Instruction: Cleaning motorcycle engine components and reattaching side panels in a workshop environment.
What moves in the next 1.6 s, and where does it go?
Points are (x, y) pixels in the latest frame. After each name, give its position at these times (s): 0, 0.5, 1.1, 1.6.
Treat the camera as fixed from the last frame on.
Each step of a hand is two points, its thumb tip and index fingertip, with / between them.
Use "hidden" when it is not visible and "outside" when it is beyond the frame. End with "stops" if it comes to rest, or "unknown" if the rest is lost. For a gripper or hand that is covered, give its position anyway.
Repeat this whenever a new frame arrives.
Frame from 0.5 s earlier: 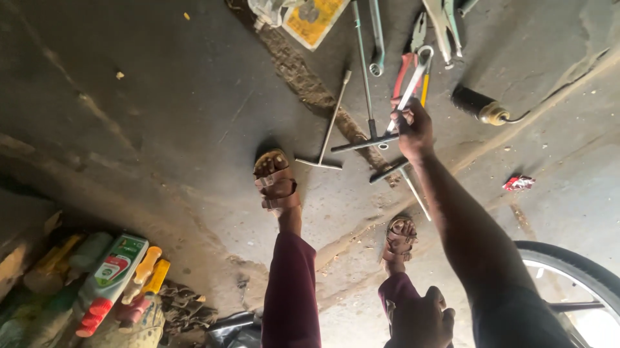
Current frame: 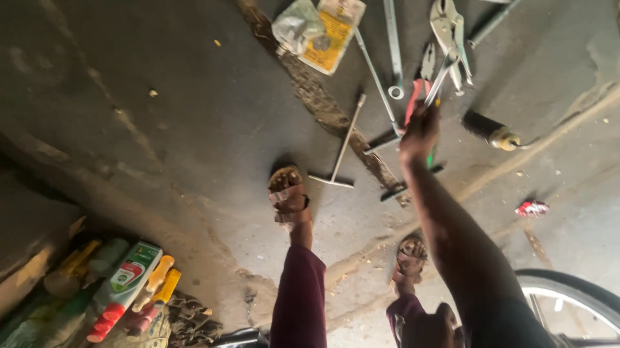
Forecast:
shiny silver ring spanner: (429, 100) (402, 33) (392, 294) (399, 316)
long grey ring spanner: (392, 37) (390, 39) (407, 304) (413, 334)
right hand: (413, 107)/(411, 102) (382, 53)/(399, 48) (429, 329)/(418, 299) outside/(404, 342)

